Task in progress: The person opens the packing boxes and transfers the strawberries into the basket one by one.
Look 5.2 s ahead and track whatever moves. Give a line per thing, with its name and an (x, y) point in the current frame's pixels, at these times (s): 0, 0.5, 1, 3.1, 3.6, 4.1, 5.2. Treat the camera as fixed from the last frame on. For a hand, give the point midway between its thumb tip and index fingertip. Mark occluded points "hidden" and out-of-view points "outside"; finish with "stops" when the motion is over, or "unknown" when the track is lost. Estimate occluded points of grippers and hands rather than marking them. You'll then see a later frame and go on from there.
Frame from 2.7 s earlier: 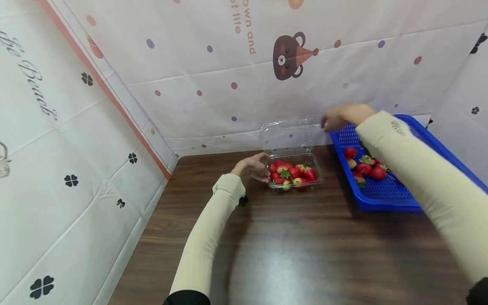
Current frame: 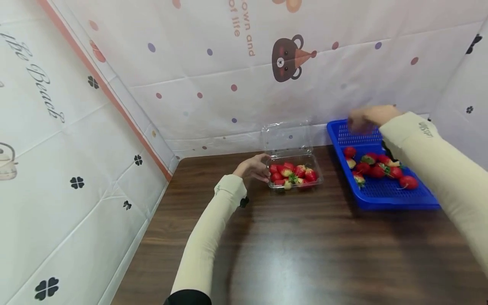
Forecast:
red strawberry: (311, 175) (311, 175) (311, 175) (311, 175) (304, 173) (309, 162) hidden
red and yellow strawberry: (300, 171) (300, 171) (300, 171) (371, 177) stops

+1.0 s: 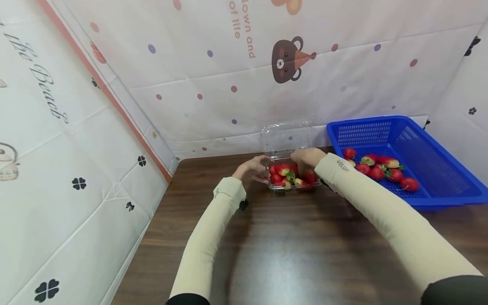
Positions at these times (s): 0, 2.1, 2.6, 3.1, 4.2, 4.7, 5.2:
red strawberry: (310, 176) (310, 176) (304, 174) (309, 163) hidden (373, 165) hidden
red and yellow strawberry: (300, 172) (371, 178) stops
right hand: (306, 171) (327, 140) (306, 175) (309, 167) unknown

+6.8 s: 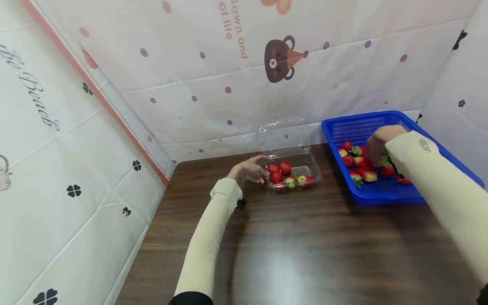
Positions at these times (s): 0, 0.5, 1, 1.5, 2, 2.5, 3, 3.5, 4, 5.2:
red strawberry: (285, 168) (285, 168) (285, 168) (286, 170) (299, 146) (360, 131) (361, 163) hidden hidden hidden

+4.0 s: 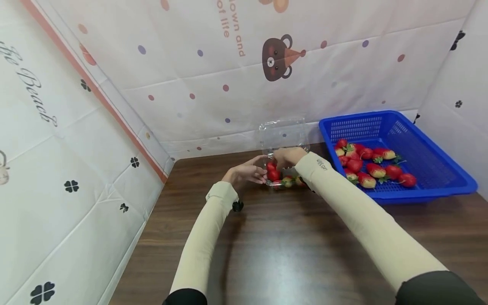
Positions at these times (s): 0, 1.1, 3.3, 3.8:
right hand: (280, 168) (274, 169) (320, 141) (279, 179)

